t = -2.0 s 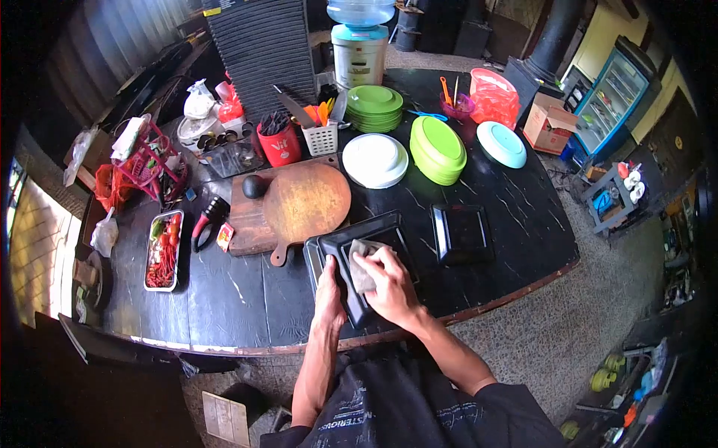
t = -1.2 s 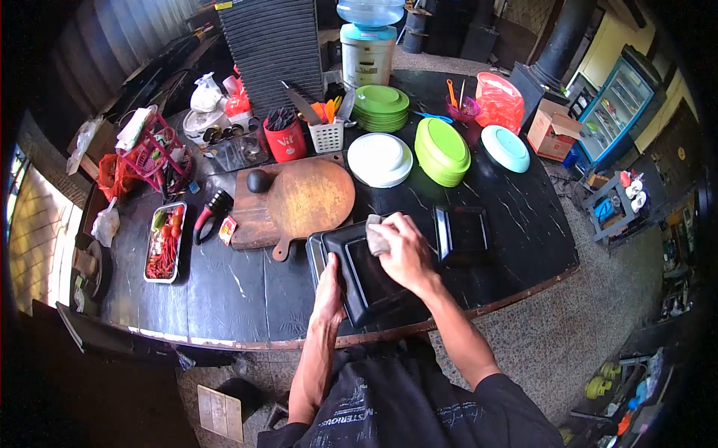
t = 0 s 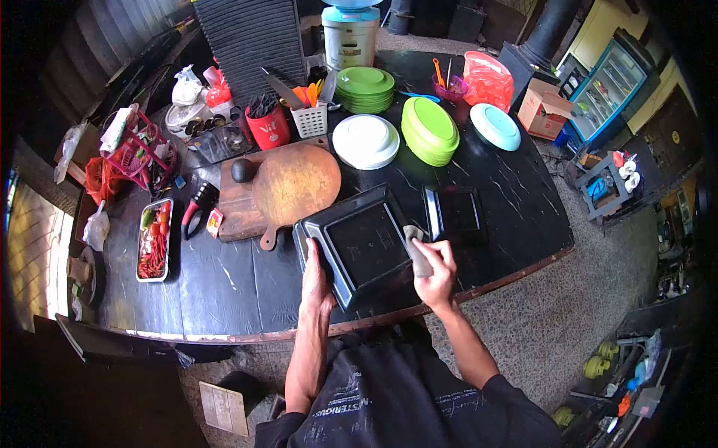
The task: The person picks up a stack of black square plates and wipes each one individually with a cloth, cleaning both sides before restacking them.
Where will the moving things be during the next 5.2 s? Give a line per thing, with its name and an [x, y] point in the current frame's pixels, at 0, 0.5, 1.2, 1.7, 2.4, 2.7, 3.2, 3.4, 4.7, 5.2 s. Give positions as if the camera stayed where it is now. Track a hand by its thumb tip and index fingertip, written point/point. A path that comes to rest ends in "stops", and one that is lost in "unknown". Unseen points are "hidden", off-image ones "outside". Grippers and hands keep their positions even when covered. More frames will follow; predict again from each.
grey cloth: [417, 251] [370, 284] [402, 215] [346, 202] [329, 266] [357, 292] [408, 266] [425, 240] [366, 247] [370, 280]
black square plate: [363, 245] [356, 242] [357, 242] [356, 250] [349, 236] [351, 234] [349, 239] [355, 250] [366, 266] [348, 253]
left hand: [309, 238]/[333, 233] [307, 238]/[331, 233] [310, 237]/[332, 229] [306, 237]/[328, 232] [290, 235]/[325, 233] [287, 235]/[312, 223] [284, 241]/[306, 228] [288, 241]/[313, 231] [323, 250]/[346, 245] [290, 246]/[314, 238]
right hand: [416, 260]/[418, 239] [374, 307]/[363, 280] [402, 226]/[402, 205] [353, 206]/[356, 195] [335, 296]/[322, 279] [363, 316]/[349, 305] [406, 279]/[407, 267] [429, 246]/[428, 230] [373, 270]/[366, 236] [382, 296]/[365, 282]

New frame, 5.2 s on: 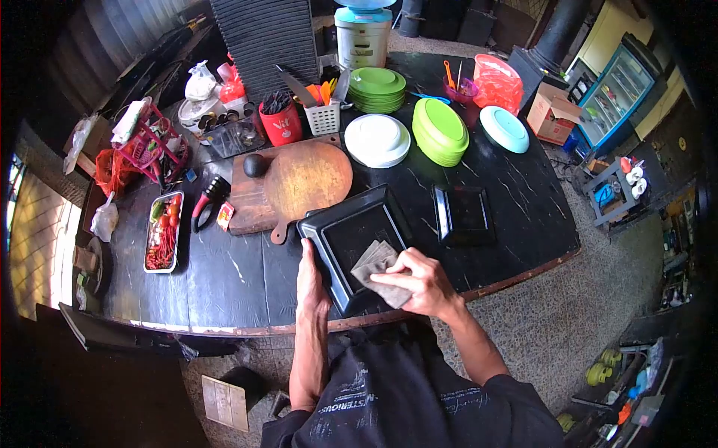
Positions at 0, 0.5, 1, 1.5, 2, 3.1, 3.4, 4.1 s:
grey cloth: [380, 272] [386, 238] [400, 265] [371, 233] [359, 285] [423, 288] [463, 255] [398, 287]
black square plate: [359, 246] [370, 253] [353, 247] [397, 271] [359, 235] [342, 253] [373, 235] [368, 245]
left hand: [302, 238]/[326, 231] [322, 240]/[343, 234] [298, 240]/[321, 231] [348, 246]/[372, 247] [300, 232]/[326, 223] [308, 232]/[320, 209] [304, 233]/[326, 222] [312, 242]/[328, 232]
right hand: [392, 289]/[376, 274] [391, 262]/[383, 230] [410, 272]/[402, 260] [378, 254]/[372, 229] [369, 314]/[354, 293] [410, 304]/[405, 285] [434, 264]/[432, 253] [396, 307]/[391, 281]

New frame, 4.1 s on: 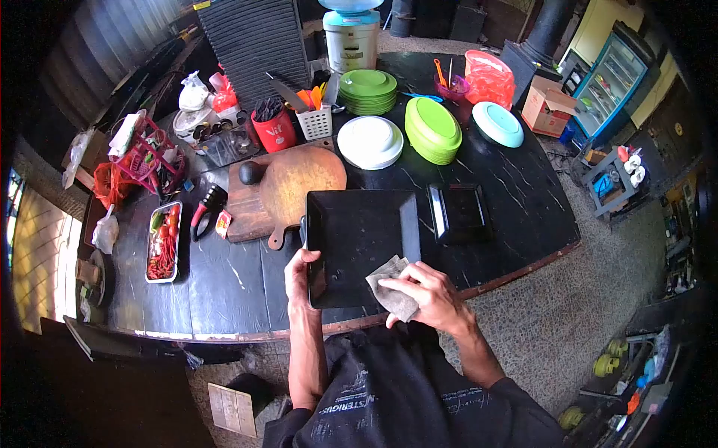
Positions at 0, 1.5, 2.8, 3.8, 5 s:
grey cloth: [392, 287] [370, 272] [402, 221] [378, 239] [448, 266]
black square plate: [361, 246] [350, 236] [375, 250] [382, 257] [386, 231]
left hand: [305, 246]/[321, 235] [297, 242]/[310, 230] [312, 248]/[329, 233] [336, 257]/[343, 240] [334, 239]/[334, 229]
right hand: [391, 307]/[385, 281] [381, 285]/[364, 269] [415, 238]/[399, 209] [388, 257]/[377, 235] [453, 240]/[439, 228]

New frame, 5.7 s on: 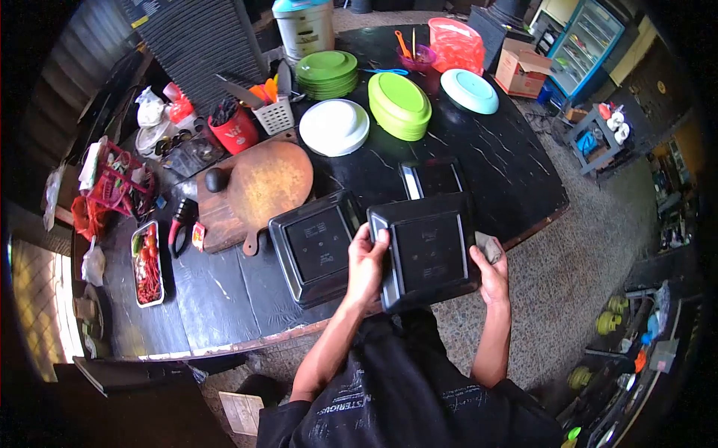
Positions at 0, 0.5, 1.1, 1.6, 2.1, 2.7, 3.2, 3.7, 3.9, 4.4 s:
grey cloth: [487, 246] [501, 204] [475, 179] [474, 177] [489, 181] [389, 220] [372, 230] [390, 221] [366, 226] [384, 206]
black square plate: [426, 251] [456, 205] [440, 185] [436, 182] [434, 189] stops
left hand: [385, 228]/[390, 220] [446, 219]/[420, 209] [430, 198]/[403, 189] [428, 203]/[402, 194] [427, 206]/[401, 195] [278, 243]/[253, 239] [290, 243]/[267, 236] [282, 253]/[262, 251] [284, 254]/[266, 254] [282, 250]/[288, 237]
right hand: [474, 247]/[475, 236] [492, 199]/[496, 198] [469, 175]/[477, 176] [474, 173]/[478, 175] [499, 175]/[505, 182] [394, 215]/[393, 208] [375, 231]/[371, 220] [398, 222]/[399, 212] [377, 228]/[374, 217] [382, 211]/[389, 195]

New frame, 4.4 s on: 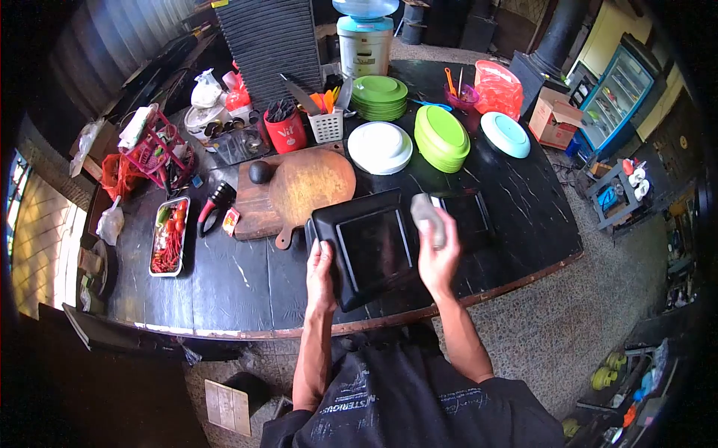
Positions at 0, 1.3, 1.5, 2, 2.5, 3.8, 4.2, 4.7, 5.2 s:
grey cloth: [427, 218] [382, 235] [364, 256] [400, 233] [361, 264] [389, 245] [360, 281] [395, 224] [340, 260]
black square plate: [367, 248] [382, 256] [368, 250] [362, 254] [355, 248] [352, 251] [349, 245] [369, 261] [374, 239]
left hand: [325, 243]/[332, 233] [347, 245]/[362, 242] [330, 242]/[347, 237] [321, 247]/[330, 236] [319, 246]/[331, 235] [315, 246]/[328, 237] [305, 244]/[321, 235] [329, 257]/[344, 251] [320, 255]/[352, 242]
right hand: [425, 221]/[433, 209] [385, 249]/[380, 222] [370, 274]/[358, 246] [411, 242]/[411, 211] [368, 278]/[359, 249] [392, 250]/[386, 230] [366, 285]/[353, 264] [396, 226]/[392, 208] [347, 265]/[339, 248]

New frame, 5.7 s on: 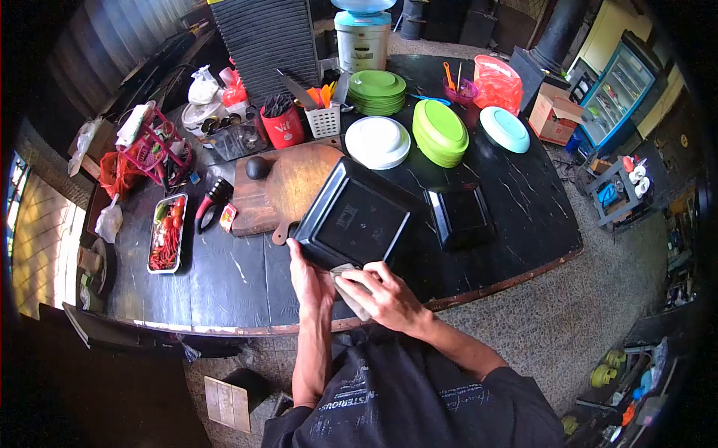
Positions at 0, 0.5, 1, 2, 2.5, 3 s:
grey cloth: [350, 290] [395, 259] [399, 217] [362, 281] [350, 265] [388, 237]
black square plate: [357, 221] [340, 230] [354, 249] [350, 245] [367, 252] [352, 249]
left hand: [289, 238]/[312, 226] [267, 242]/[289, 230] [278, 247]/[299, 235] [278, 236]/[305, 234] [298, 235]/[325, 238] [282, 241]/[309, 234]
right hand: [359, 296]/[341, 278] [395, 260]/[392, 242] [397, 225]/[399, 198] [368, 287]/[354, 269] [356, 279]/[343, 252] [389, 244]/[385, 221]

